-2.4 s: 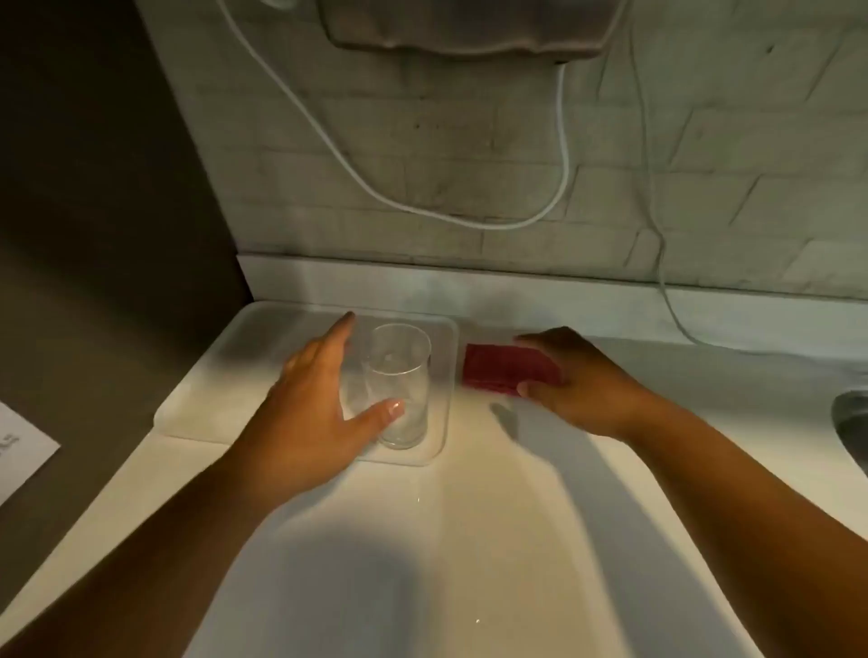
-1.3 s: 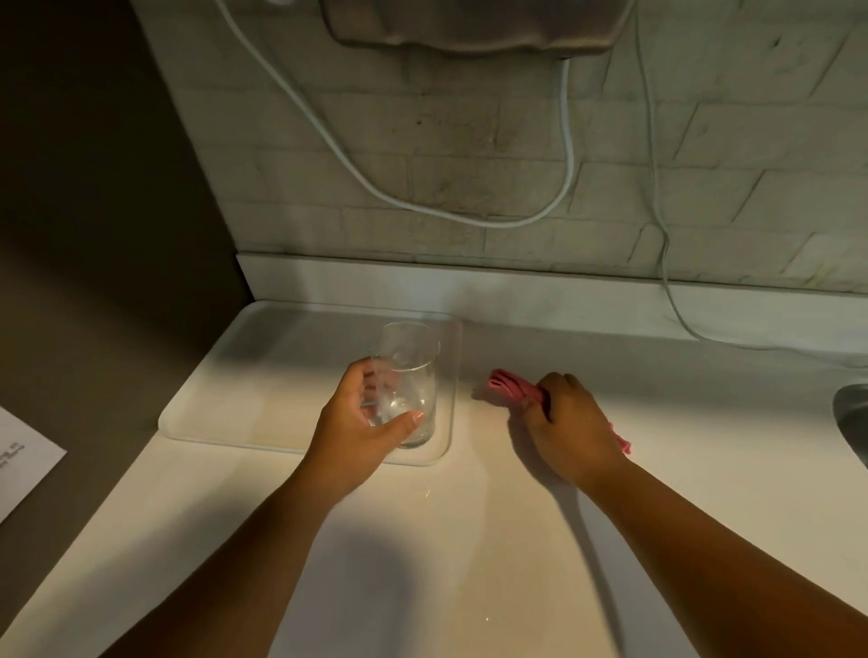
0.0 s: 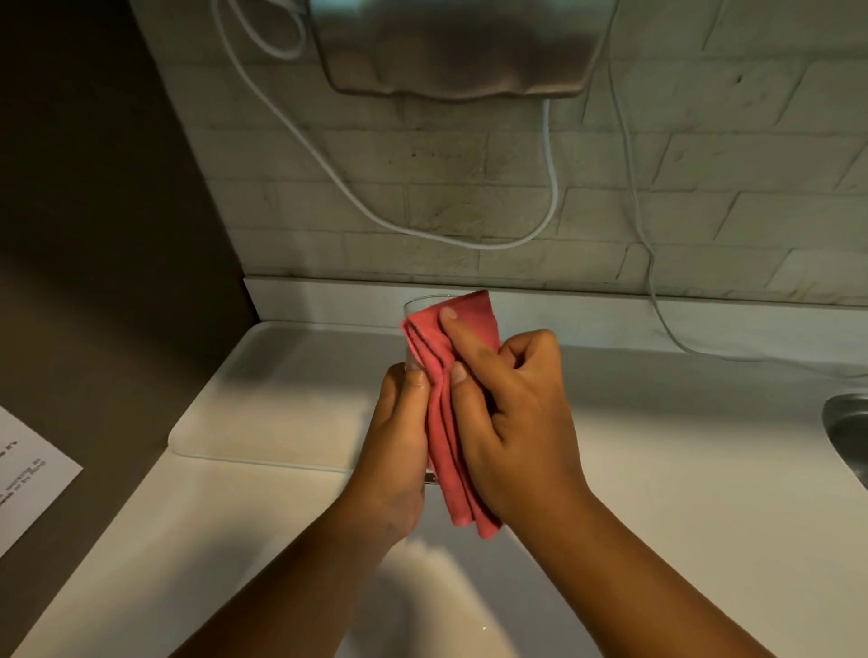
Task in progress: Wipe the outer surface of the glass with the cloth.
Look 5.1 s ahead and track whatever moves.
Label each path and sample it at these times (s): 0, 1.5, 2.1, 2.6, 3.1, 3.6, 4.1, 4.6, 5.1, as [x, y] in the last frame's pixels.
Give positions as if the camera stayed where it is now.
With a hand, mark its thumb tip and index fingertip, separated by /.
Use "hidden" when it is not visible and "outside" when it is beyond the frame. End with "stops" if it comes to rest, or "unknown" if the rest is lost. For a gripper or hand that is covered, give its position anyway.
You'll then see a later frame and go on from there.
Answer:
clear drinking glass: [423, 380] [431, 394] [418, 375] [401, 368] [422, 384] [414, 381] [400, 368] [415, 387] [396, 378]
red cloth: [449, 400] [457, 380] [446, 393] [430, 433] [448, 401] [434, 391] [422, 411] [446, 399] [452, 408]
left hand: [419, 354]/[452, 361] [424, 356]/[450, 359] [396, 338]/[432, 343] [383, 326]/[418, 344] [407, 340]/[435, 350] [399, 340]/[428, 345] [378, 329]/[418, 344] [393, 348]/[427, 367] [350, 340]/[418, 361]
right hand: [463, 366]/[454, 305] [451, 360]/[444, 321] [423, 380]/[418, 309] [419, 417]/[408, 348] [451, 343]/[447, 276] [434, 334]/[431, 273] [411, 396]/[403, 326] [459, 333]/[457, 278] [470, 348]/[474, 282]

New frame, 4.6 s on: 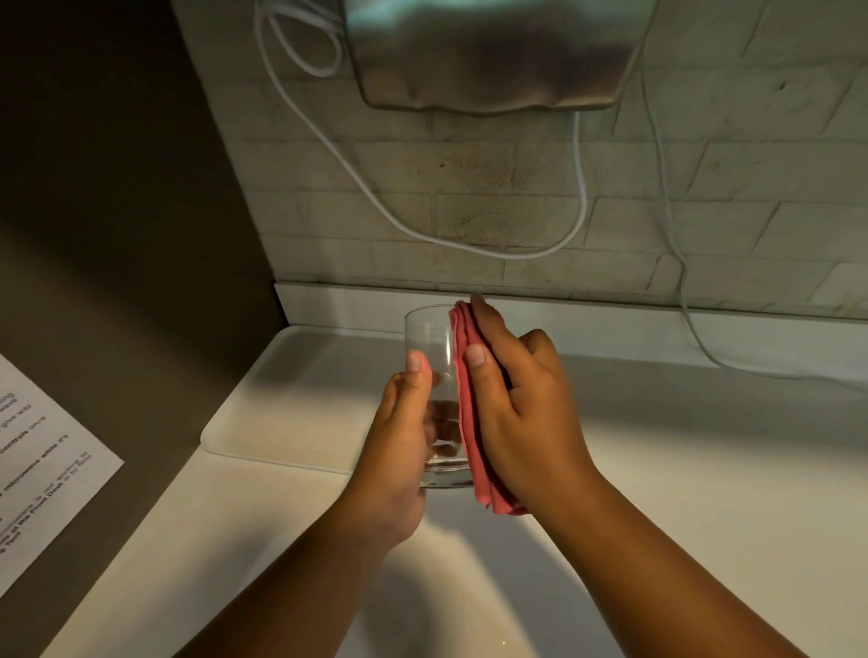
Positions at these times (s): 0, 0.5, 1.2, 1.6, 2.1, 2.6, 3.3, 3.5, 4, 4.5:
clear drinking glass: [439, 396] [421, 386] [420, 380] [424, 394] [427, 400] [418, 389] [399, 386] [411, 394] [402, 401] [385, 384]
red cloth: [471, 410] [477, 420] [435, 388] [457, 412] [449, 355] [437, 387] [420, 394] [440, 399] [497, 431] [394, 433]
left hand: [419, 357]/[451, 376] [376, 348]/[442, 369] [386, 367]/[466, 394] [390, 361]/[456, 373] [393, 365]/[456, 370] [382, 357]/[451, 367] [366, 353]/[433, 369] [384, 358]/[440, 372] [343, 360]/[405, 394] [356, 370]/[416, 392]
right hand: [485, 345]/[484, 290] [496, 361]/[501, 295] [410, 430]/[410, 354] [463, 344]/[466, 288] [432, 352]/[427, 294] [416, 395]/[413, 327] [407, 397]/[407, 330] [444, 338]/[445, 288] [517, 355]/[509, 321] [394, 418]/[384, 352]

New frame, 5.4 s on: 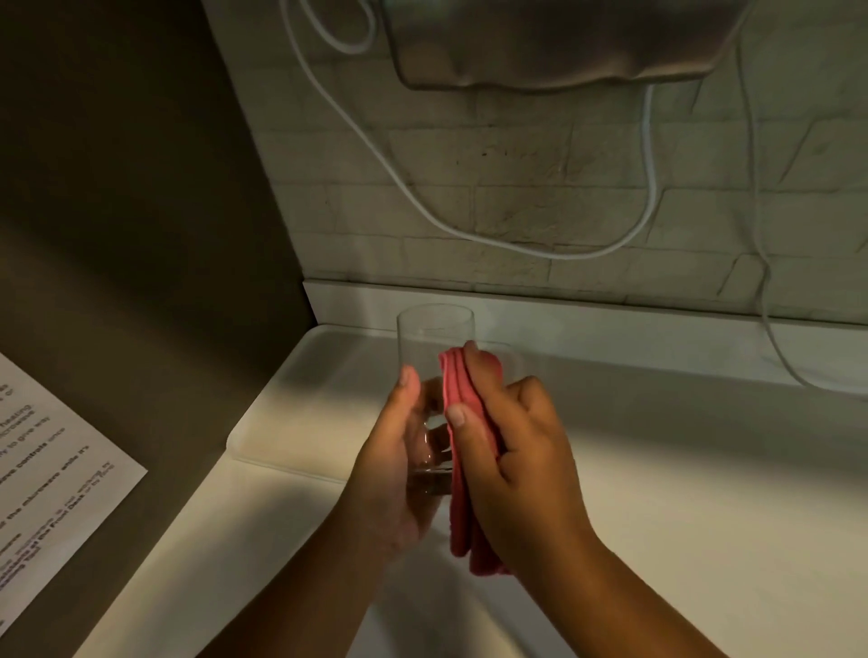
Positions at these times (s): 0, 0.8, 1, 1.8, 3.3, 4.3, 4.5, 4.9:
clear drinking glass: [434, 397] [438, 404] [449, 418] [421, 400] [416, 382] [409, 386] [412, 391] [416, 389]
red cloth: [464, 450] [458, 395] [478, 406] [515, 447] [460, 424] [493, 419] [482, 431] [432, 395]
left hand: [423, 370]/[472, 385] [432, 376]/[484, 390] [441, 388]/[488, 399] [391, 377]/[447, 379] [383, 354]/[433, 354] [387, 365]/[421, 364] [386, 368]/[418, 359] [394, 373]/[435, 371]
right hand: [457, 411]/[467, 345] [442, 408]/[443, 342] [485, 339]/[487, 294] [541, 372]/[526, 328] [454, 360]/[445, 338] [504, 347]/[493, 314] [493, 361]/[492, 315] [412, 403]/[410, 345]

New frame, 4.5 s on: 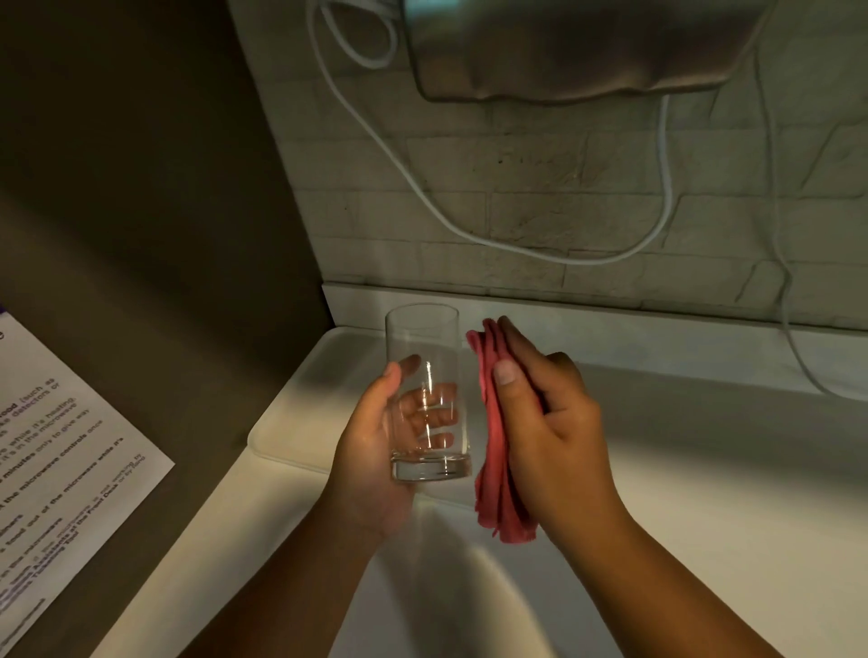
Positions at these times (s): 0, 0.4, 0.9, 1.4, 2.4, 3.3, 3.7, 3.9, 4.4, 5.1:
clear drinking glass: [427, 392] [431, 391] [428, 397] [438, 403] [420, 403] [416, 417] [430, 423] [428, 423] [444, 436] [435, 433]
red cloth: [495, 431] [447, 396] [451, 429] [482, 422] [450, 448] [508, 459] [500, 450] [439, 409] [470, 415] [476, 417]
left hand: [403, 369]/[433, 361] [411, 374]/[450, 373] [404, 372]/[446, 372] [404, 375]/[444, 370] [391, 373]/[436, 376] [386, 377]/[428, 385] [421, 401]/[435, 392] [416, 397]/[459, 417] [436, 401]/[451, 385] [419, 397]/[454, 390]
right hand: [507, 364]/[506, 319] [428, 403]/[426, 347] [441, 391]/[444, 338] [489, 352]/[472, 337] [461, 395]/[452, 355] [524, 388]/[516, 359] [512, 384]/[506, 344] [422, 438]/[418, 387] [477, 332]/[460, 310] [488, 337]/[466, 316]

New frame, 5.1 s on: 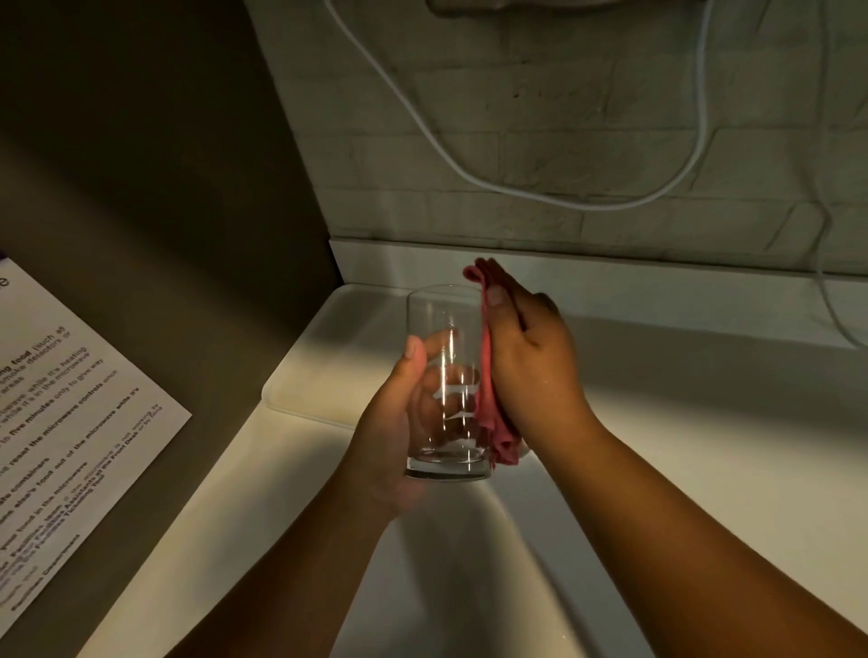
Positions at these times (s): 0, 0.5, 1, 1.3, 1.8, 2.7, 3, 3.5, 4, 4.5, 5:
clear drinking glass: [446, 383] [430, 368] [428, 370] [428, 373] [446, 377] [456, 383] [442, 377] [456, 395] [448, 381] [447, 387] [423, 380]
red cloth: [488, 366] [517, 393] [439, 356] [465, 371] [481, 364] [502, 402] [485, 424] [493, 371] [479, 366] [471, 376] [451, 403]
left hand: [429, 345]/[465, 341] [393, 326]/[443, 336] [414, 340]/[448, 341] [393, 330]/[426, 318] [434, 335]/[447, 316] [448, 346]/[468, 328] [424, 331]/[444, 332] [437, 344]/[473, 353] [446, 336]/[453, 341] [433, 340]/[463, 341] [394, 329]/[445, 340]
right hand: [501, 283]/[478, 263] [541, 312]/[517, 297] [424, 364]/[426, 315] [473, 296]/[457, 281] [492, 290]/[479, 267] [506, 322]/[483, 303] [496, 360]/[475, 343] [505, 300]/[490, 269] [493, 293]/[487, 259] [470, 327]/[470, 281] [452, 361]/[442, 333]

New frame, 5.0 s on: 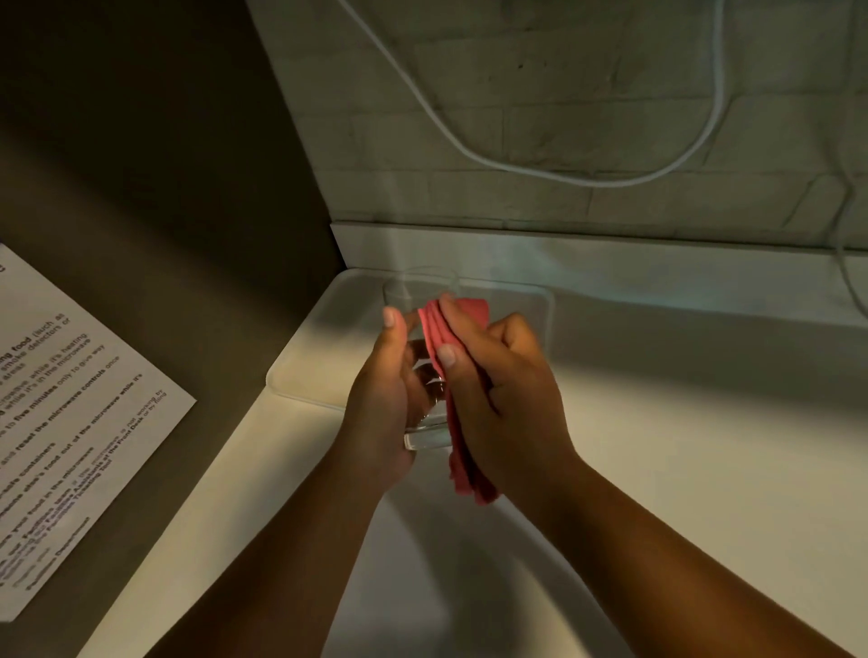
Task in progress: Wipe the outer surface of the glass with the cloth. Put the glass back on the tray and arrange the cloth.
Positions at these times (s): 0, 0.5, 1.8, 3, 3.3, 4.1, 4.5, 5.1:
clear drinking glass: [426, 364] [445, 380] [456, 364] [460, 338] [456, 321] [473, 351] [475, 358] [503, 388]
red cloth: [453, 387] [483, 363] [500, 358] [530, 376] [553, 383] [566, 379] [570, 381] [557, 363]
left hand: [395, 312]/[448, 323] [440, 331]/[470, 332] [434, 309]/[456, 312] [465, 321]/[460, 288] [474, 323]/[443, 275] [499, 366]/[459, 309] [502, 391]/[439, 313] [561, 251]/[532, 309]
right hand: [454, 344]/[444, 315] [495, 286]/[478, 256] [521, 281]/[510, 250] [539, 298]/[516, 278] [563, 305]/[541, 289] [577, 303]/[560, 282] [576, 303]/[562, 281] [540, 316]/[533, 274]

